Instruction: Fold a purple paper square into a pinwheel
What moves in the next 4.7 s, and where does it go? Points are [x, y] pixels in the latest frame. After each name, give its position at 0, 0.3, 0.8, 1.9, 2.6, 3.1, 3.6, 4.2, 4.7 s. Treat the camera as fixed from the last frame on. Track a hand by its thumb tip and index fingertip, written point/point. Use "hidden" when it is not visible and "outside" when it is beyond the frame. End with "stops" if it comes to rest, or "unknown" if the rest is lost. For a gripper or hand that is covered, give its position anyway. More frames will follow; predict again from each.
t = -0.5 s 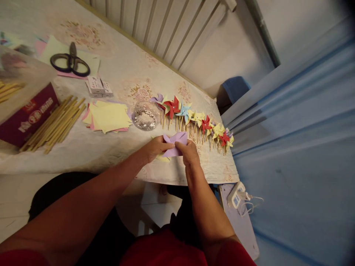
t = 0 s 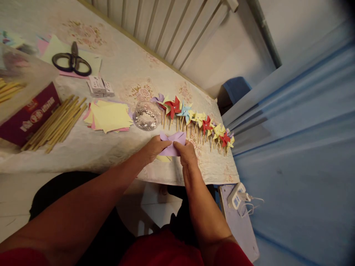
right hand: [174, 141]/[174, 141] [177, 142]/[176, 141] [180, 148]/[184, 145] [174, 150]/[173, 151] [174, 147]/[175, 152] [173, 147]/[174, 152] [173, 147]/[174, 151] [186, 144]/[186, 150] [176, 148]/[178, 148]

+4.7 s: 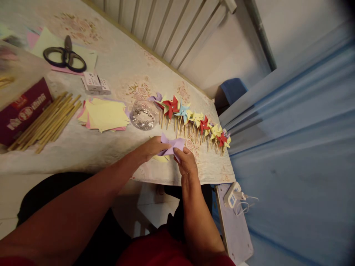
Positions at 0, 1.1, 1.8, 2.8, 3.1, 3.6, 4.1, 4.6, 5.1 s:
purple paper square (pinwheel): [172, 146] [171, 152] [169, 144] stops
left hand: [171, 148]/[169, 148] [172, 153]/[169, 152] [173, 144]/[172, 141] [169, 141]/[168, 139] [168, 140]/[168, 137] [168, 142]/[168, 140] [170, 143]/[170, 143] stops
right hand: [174, 148]/[176, 148] [172, 153]/[175, 156] [171, 144]/[171, 145] [178, 152]/[180, 152] [179, 153]/[180, 153] [175, 151]/[175, 148] [171, 147]/[171, 148] stops

